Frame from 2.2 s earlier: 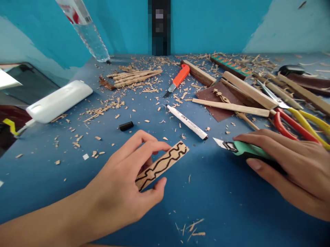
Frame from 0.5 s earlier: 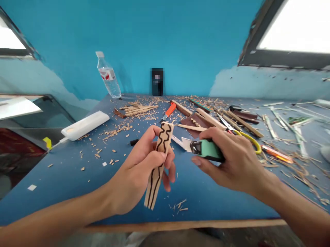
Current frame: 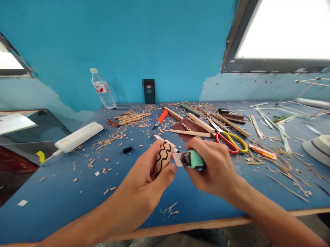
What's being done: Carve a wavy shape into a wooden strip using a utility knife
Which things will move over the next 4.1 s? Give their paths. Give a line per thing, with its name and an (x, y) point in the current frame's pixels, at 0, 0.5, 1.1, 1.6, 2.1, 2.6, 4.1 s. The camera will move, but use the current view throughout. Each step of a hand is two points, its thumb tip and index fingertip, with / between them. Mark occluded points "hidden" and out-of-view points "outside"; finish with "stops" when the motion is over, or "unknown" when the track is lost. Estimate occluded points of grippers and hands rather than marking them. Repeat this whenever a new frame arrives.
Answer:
wooden strip with black wavy lines: (162, 160) (165, 164) (163, 143) hidden (143, 88) (129, 83) (140, 85)
green and black utility knife: (192, 159) (189, 163) (191, 138) (186, 95) (181, 89) (186, 78) (220, 68)
left hand: (186, 168)/(175, 165) (191, 177)/(174, 171) (204, 152)/(186, 145) unknown
right hand: (187, 161)/(190, 159) (186, 165)/(189, 163) (186, 145)/(191, 142) (179, 113)/(189, 103) (182, 102)/(193, 95) (176, 97)/(190, 92) (207, 81)/(222, 79)

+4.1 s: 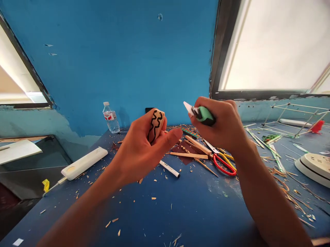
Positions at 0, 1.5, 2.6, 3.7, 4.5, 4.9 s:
wooden strip with black wavy lines: (155, 130) (145, 132) (157, 134) (156, 135) (159, 133) (157, 127)
green and black utility knife: (202, 115) (175, 124) (179, 130) (177, 130) (182, 129) (175, 125)
left hand: (185, 134)/(164, 137) (178, 124)/(150, 138) (185, 133)/(157, 144) (184, 135)/(158, 145) (186, 133)/(160, 146) (182, 123)/(162, 139)
right hand: (196, 121)/(204, 122) (171, 129)/(179, 130) (180, 137)/(184, 134) (179, 138)/(182, 135) (178, 136)/(184, 135) (173, 130)/(178, 131)

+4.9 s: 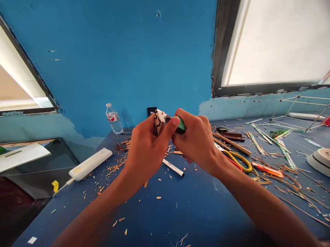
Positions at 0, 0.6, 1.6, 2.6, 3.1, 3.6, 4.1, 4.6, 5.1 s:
wooden strip with black wavy lines: (157, 126) (157, 131) (159, 145) (160, 138) (155, 123) (167, 126) (164, 132) stops
green and black utility knife: (177, 123) (180, 125) (209, 103) (182, 131) (174, 129) (208, 102) (194, 124) (187, 130) (183, 112)
left hand: (183, 121)/(163, 138) (190, 134)/(157, 141) (180, 131)/(164, 142) (194, 147)/(165, 149) (171, 117)/(158, 140) (175, 127)/(168, 137) (181, 128)/(172, 141) (193, 143)/(168, 146) (183, 125)/(161, 141)
right hand: (174, 129)/(180, 129) (179, 133)/(185, 129) (201, 106)/(220, 112) (182, 139)/(191, 135) (174, 135)/(179, 134) (198, 107)/(214, 112) (190, 131)/(195, 129) (185, 139)/(189, 135) (184, 118)/(193, 120)

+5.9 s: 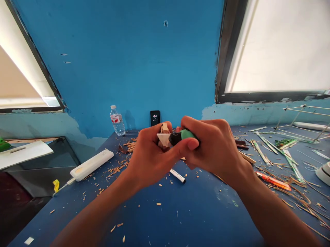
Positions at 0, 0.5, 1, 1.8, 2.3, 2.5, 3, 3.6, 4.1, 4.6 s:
wooden strip with black wavy lines: (164, 134) (166, 137) (168, 135) (168, 138) (169, 140) (177, 141) (175, 140) (166, 141) (169, 139) (163, 143)
green and black utility knife: (183, 137) (201, 123) (188, 137) (197, 130) (189, 132) (210, 113) (203, 129) (190, 139) (203, 114) (186, 138)
left hand: (204, 146)/(164, 150) (206, 148)/(169, 150) (210, 150)/(172, 151) (214, 155)/(171, 155) (200, 142)/(176, 156) (203, 144)/(179, 155) (196, 141)/(191, 155) (206, 155)/(174, 156) (203, 146)/(167, 152) (209, 153)/(172, 153)
right hand: (187, 144)/(192, 141) (196, 128)/(206, 128) (189, 144)/(193, 141) (192, 135)/(201, 134) (187, 133)/(197, 133) (197, 115)/(210, 122) (188, 139)/(196, 140) (188, 147)/(196, 146) (195, 118)/(207, 124) (187, 148)/(194, 146)

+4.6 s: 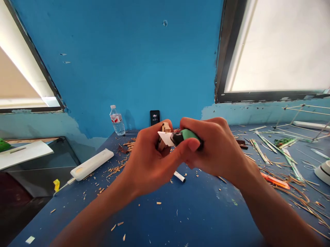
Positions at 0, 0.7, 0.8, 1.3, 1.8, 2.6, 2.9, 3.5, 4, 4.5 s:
wooden strip with black wavy lines: (163, 142) (172, 125) (172, 125) (165, 131) (164, 139) (158, 136) (160, 139) (170, 137) (167, 140) (165, 137)
green and black utility knife: (186, 137) (207, 119) (205, 121) (198, 135) (191, 137) (182, 133) (183, 135) (208, 120) (192, 136) (185, 125)
left hand: (209, 152)/(171, 152) (180, 123)/(184, 139) (172, 118)/(182, 139) (181, 131)/(175, 136) (203, 153)/(165, 153) (194, 146)/(168, 146) (194, 149)/(180, 161) (199, 146)/(173, 147) (206, 155)/(179, 154) (196, 138)/(167, 151)
right hand: (187, 147)/(194, 145) (193, 123)/(213, 129) (191, 126)/(211, 132) (192, 141)/(200, 140) (189, 145)/(198, 145) (184, 142)/(188, 140) (188, 144)/(192, 142) (201, 125)/(214, 128) (190, 145)/(197, 142) (188, 132)/(197, 131)

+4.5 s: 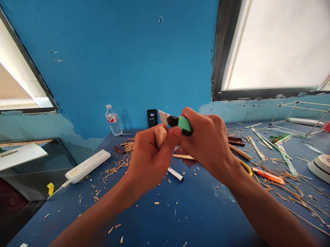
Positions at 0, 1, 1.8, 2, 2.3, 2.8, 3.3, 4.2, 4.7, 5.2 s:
wooden strip with black wavy lines: (160, 137) (158, 134) (157, 132) (159, 131) (157, 142) (159, 136) (156, 136) (162, 135) (156, 142) (158, 139)
green and black utility knife: (181, 123) (182, 141) (178, 137) (177, 137) (181, 136) (179, 131) (178, 131) (178, 124) (180, 134) (178, 132)
left hand: (193, 137)/(162, 151) (196, 161)/(168, 156) (193, 149)/(168, 154) (192, 148)/(166, 155) (194, 151)/(176, 164) (193, 136)/(162, 151) (191, 144)/(156, 150) (194, 137)/(163, 150) (198, 152)/(166, 163) (192, 140)/(158, 148)
right hand: (184, 131)/(194, 130) (188, 148)/(194, 142) (182, 143)/(188, 140) (181, 143)/(188, 140) (187, 144)/(190, 144) (180, 137)/(188, 137) (180, 141)/(190, 139) (177, 134)/(187, 134) (182, 146)/(185, 144) (182, 143)/(189, 139)

